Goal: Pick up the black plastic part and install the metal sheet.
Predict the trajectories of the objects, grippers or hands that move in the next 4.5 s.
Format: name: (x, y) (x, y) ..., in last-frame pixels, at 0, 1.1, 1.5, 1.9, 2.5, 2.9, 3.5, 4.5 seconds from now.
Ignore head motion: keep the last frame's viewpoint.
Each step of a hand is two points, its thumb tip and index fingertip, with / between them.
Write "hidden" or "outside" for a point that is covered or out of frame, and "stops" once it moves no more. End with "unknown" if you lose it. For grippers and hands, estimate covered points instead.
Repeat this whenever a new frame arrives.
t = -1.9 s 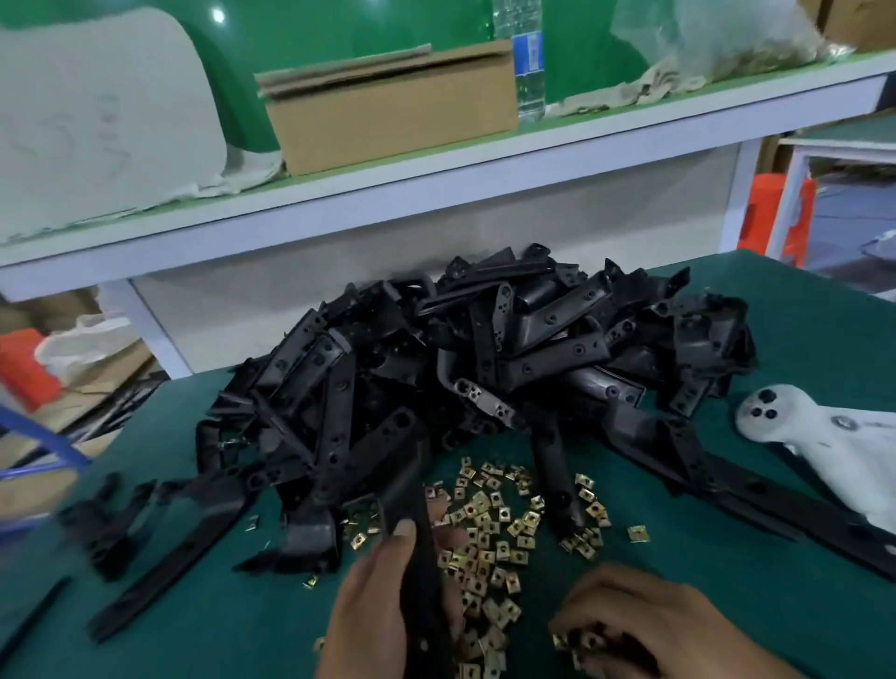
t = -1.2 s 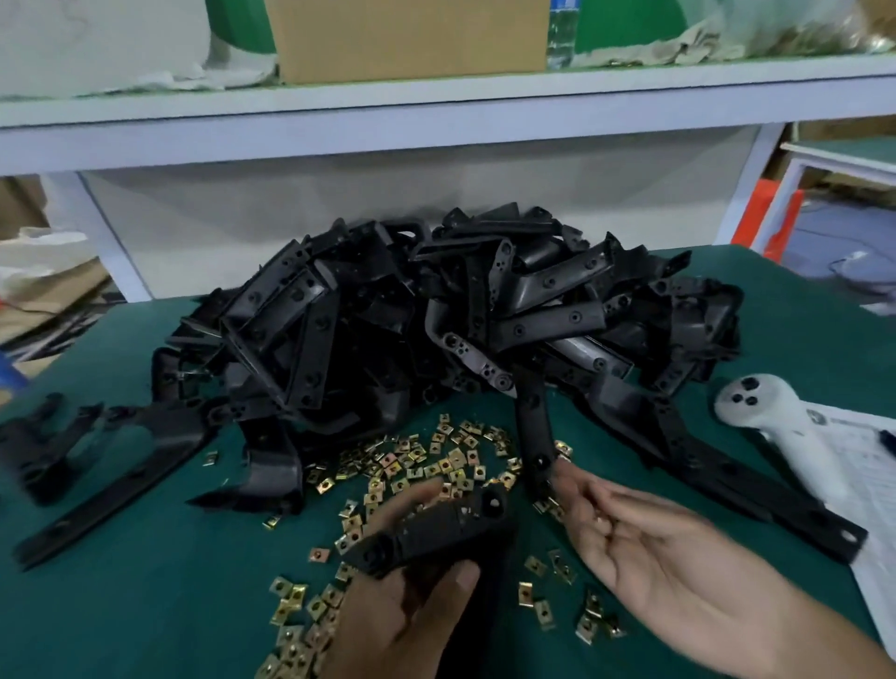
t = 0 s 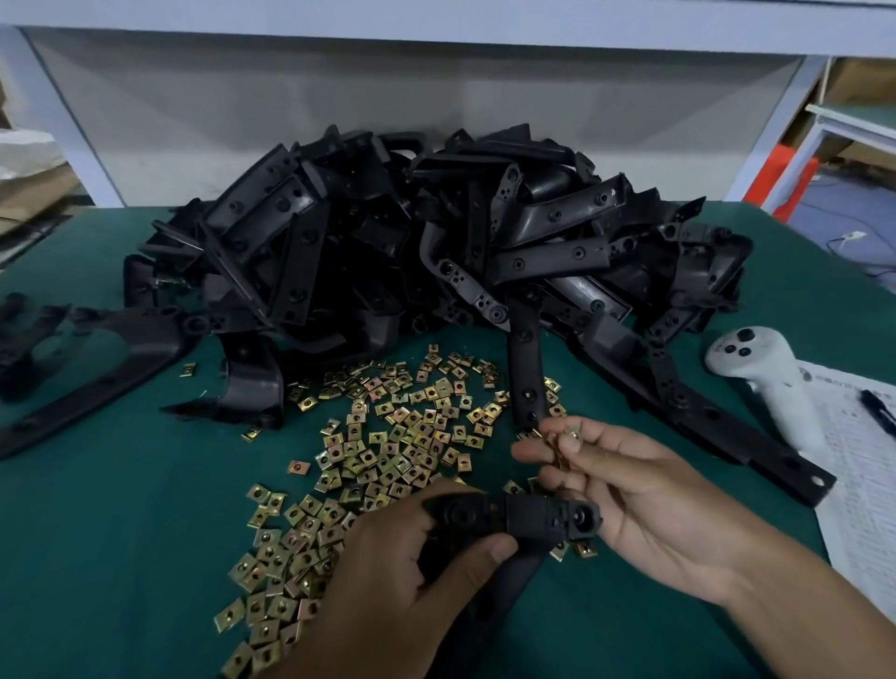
black plastic bracket: (497, 581) (492, 590) (493, 601) (496, 614) (498, 625) (495, 625) (490, 612) (479, 594)
brass metal clip: (547, 444) (569, 433) (570, 435) (542, 465) (526, 503) (523, 509) (513, 500) (491, 478)
left hand: (518, 540)/(504, 509) (510, 531)/(502, 516) (513, 538)/(503, 512) (523, 561)/(513, 518) (531, 565)/(503, 549) (529, 561)/(502, 533) (516, 551)/(504, 482) (495, 519)/(497, 456)
right hand: (560, 442)/(529, 430) (570, 424)/(563, 441) (564, 428)/(561, 428) (561, 472)/(534, 455) (533, 496)/(522, 495) (523, 491)/(525, 506) (534, 500)/(512, 486) (597, 466)/(574, 423)

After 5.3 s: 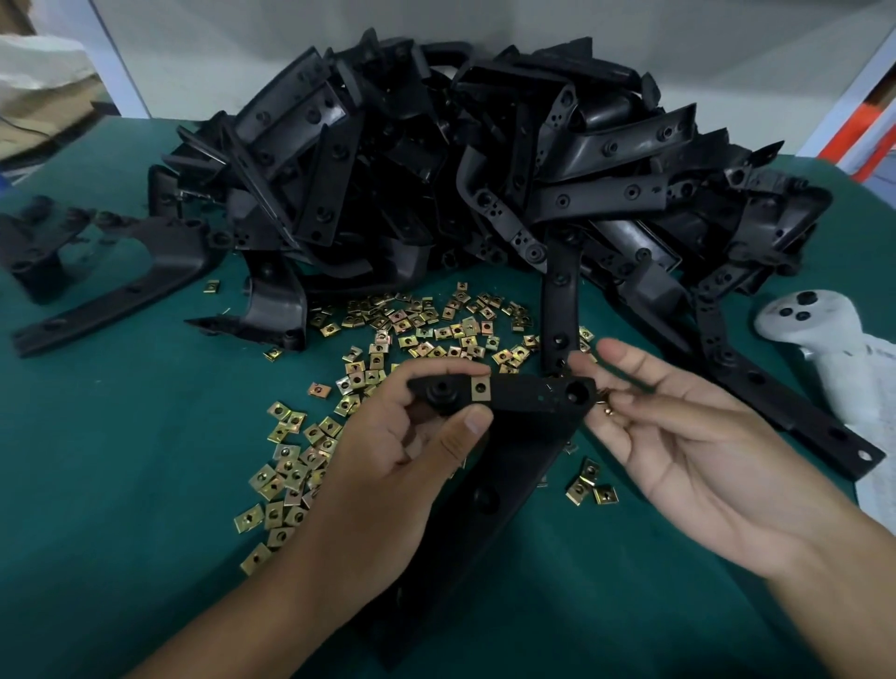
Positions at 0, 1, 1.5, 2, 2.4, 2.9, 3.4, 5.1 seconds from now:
black plastic bracket: (487, 490) (505, 505) (502, 520) (500, 520) (497, 509) (490, 509) (518, 514) hidden
brass metal clip: (480, 388) (506, 412) (524, 432) (523, 432) (509, 416) (505, 415) (520, 409) hidden
brass metal clip: (605, 402) (594, 379) (579, 401) (580, 417) (576, 410) (573, 426) (598, 419) hidden
left hand: (491, 409)/(490, 371) (512, 444)/(514, 394) (528, 463)/(526, 412) (527, 460)/(528, 412) (508, 439)/(517, 399) (505, 437)/(509, 396) (528, 440)/(527, 398) unknown
right hand: (610, 413)/(582, 353) (596, 400)/(557, 367) (586, 403)/(579, 390) (588, 415)/(574, 405) (581, 448)/(567, 397) (555, 472)/(561, 402) (584, 467)/(586, 393) unknown

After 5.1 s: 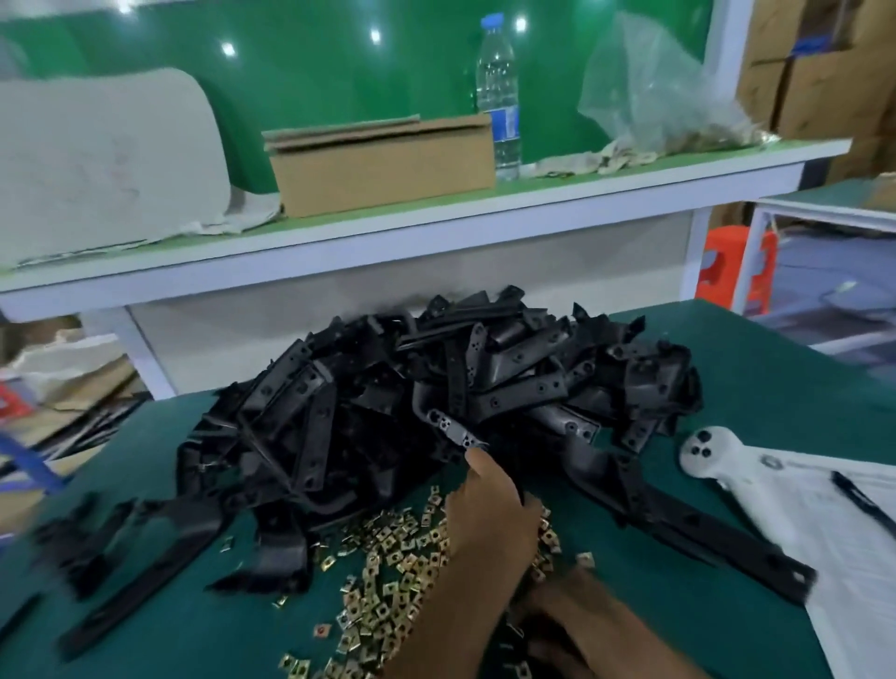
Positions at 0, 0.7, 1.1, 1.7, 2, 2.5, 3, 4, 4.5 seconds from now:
brass metal clip: hidden hidden hidden (530, 576) (523, 582) (501, 632) (499, 635) (501, 641) (498, 643)

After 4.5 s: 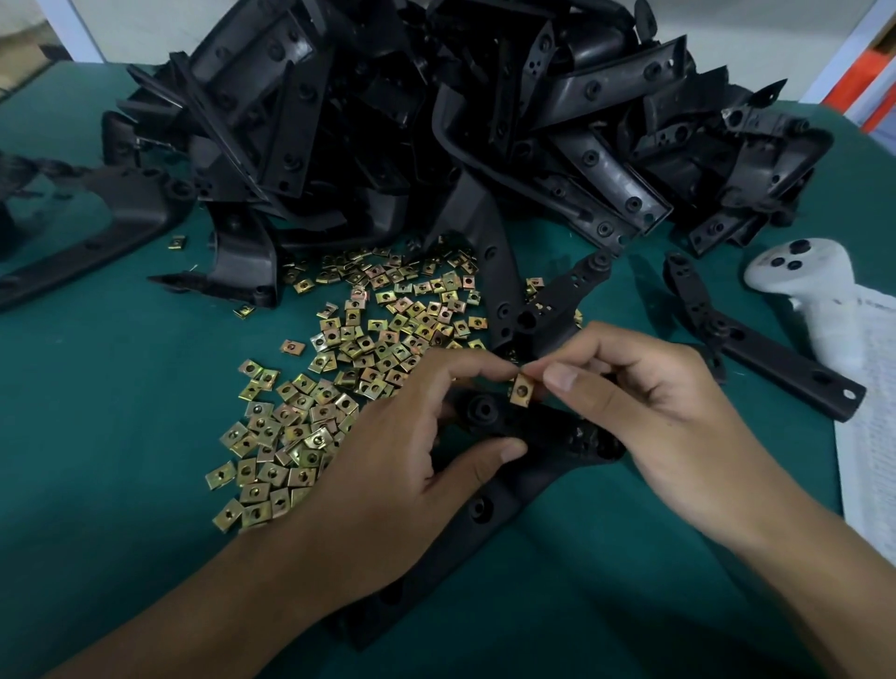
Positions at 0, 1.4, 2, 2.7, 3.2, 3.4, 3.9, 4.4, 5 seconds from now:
black plastic bracket: (489, 501) (483, 485) (479, 470) (480, 470) (479, 473) (477, 474) (481, 452) (475, 453) (620, 529)
brass metal clip: (521, 391) (508, 378) (493, 379) (495, 383) (497, 386) (496, 385) (497, 384) (490, 380) (619, 412)
brass metal clip: hidden (604, 367) (579, 334) (569, 345) (560, 364) (558, 370) (560, 369) (556, 383) (726, 430)
left hand: (527, 448)/(525, 372) (508, 418)/(517, 348) (496, 409)/(505, 358) (496, 414)/(502, 359) (498, 414)/(504, 361) (499, 412)/(505, 360) (516, 418)/(514, 355) (502, 414)/(502, 362) (631, 451)/(640, 386)
right hand: (551, 371)/(526, 385) (601, 396)/(573, 325) (581, 342)/(556, 293) (578, 349)/(571, 317) (568, 358)/(557, 346) (566, 358)/(554, 347) (563, 347)/(556, 355) (541, 429)/(550, 368) (697, 485)/(688, 399)

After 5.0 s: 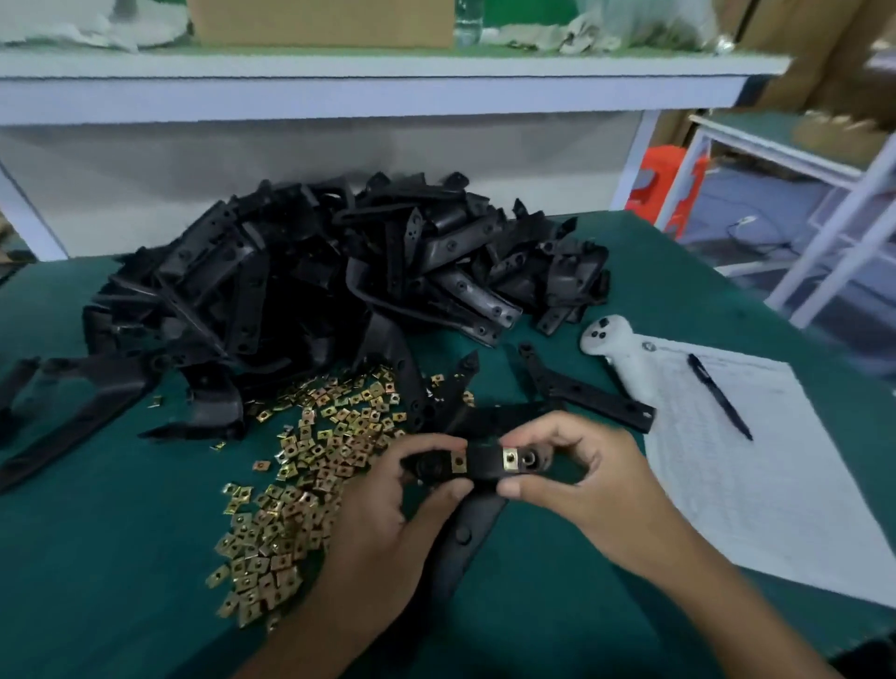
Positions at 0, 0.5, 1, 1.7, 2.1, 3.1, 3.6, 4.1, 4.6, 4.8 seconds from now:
black plastic bracket: (469, 525) outside hidden hidden hidden hidden hidden hidden hidden hidden
black plastic bracket: (486, 417) (486, 417) (486, 417) (340, 480) (375, 502) (379, 536) (382, 538) (358, 505) (373, 530) (379, 534)
brass metal clip: (459, 461) outside hidden hidden hidden hidden hidden hidden hidden hidden
brass metal clip: (511, 458) outside hidden hidden hidden hidden hidden hidden hidden hidden
brass metal clip: hidden hidden hidden (445, 423) (392, 409) (385, 437) (384, 450) (326, 418) (360, 445) (359, 449)
brass metal clip: hidden hidden hidden hidden hidden hidden hidden (422, 472) (404, 427) (401, 428)
left hand: (464, 480)/(464, 444) outside (482, 422)/(464, 390) (319, 427)/(302, 396) (362, 456)/(371, 410) (375, 465)/(370, 439) (377, 469)/(374, 426) (323, 430)/(344, 416) (356, 454)/(369, 424) (357, 454)/(366, 433)
right hand: (502, 491)/(502, 445) outside (554, 566)/(568, 537) (441, 414)/(437, 429) (396, 409)/(384, 402) (391, 428)/(377, 426) (389, 433)/(385, 443) (413, 492)/(408, 468) (405, 427)/(406, 417) (404, 437)/(400, 406)

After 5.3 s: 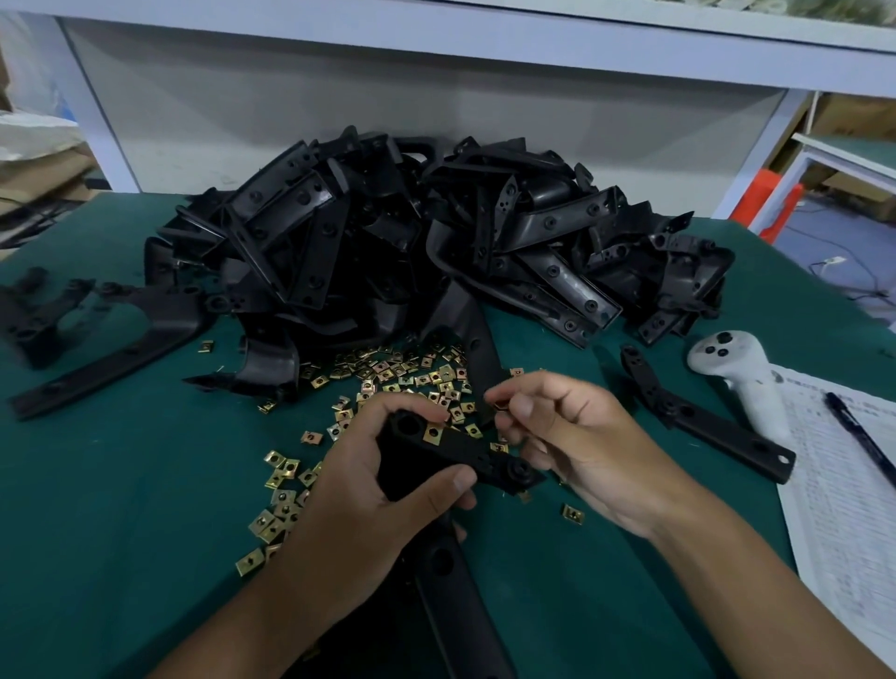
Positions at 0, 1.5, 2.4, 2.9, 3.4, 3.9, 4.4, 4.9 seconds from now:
black plastic bracket: (440, 553) (435, 534) (452, 535) (662, 647) hidden hidden hidden hidden
brass metal clip: (433, 434) (416, 423) (430, 423) (614, 502) outside hidden hidden hidden
brass metal clip: (500, 407) (471, 423) (486, 433) (705, 529) hidden hidden hidden hidden
left hand: (467, 474)/(440, 419) (455, 452)/(432, 407) (446, 442)/(437, 408) (637, 535)/(638, 486) outside outside/(842, 660) (377, 448)/(375, 446) (407, 433)/(398, 432)
right hand: (510, 397)/(488, 398) (464, 472)/(462, 406) (478, 462)/(475, 424) (691, 570)/(704, 523) unknown

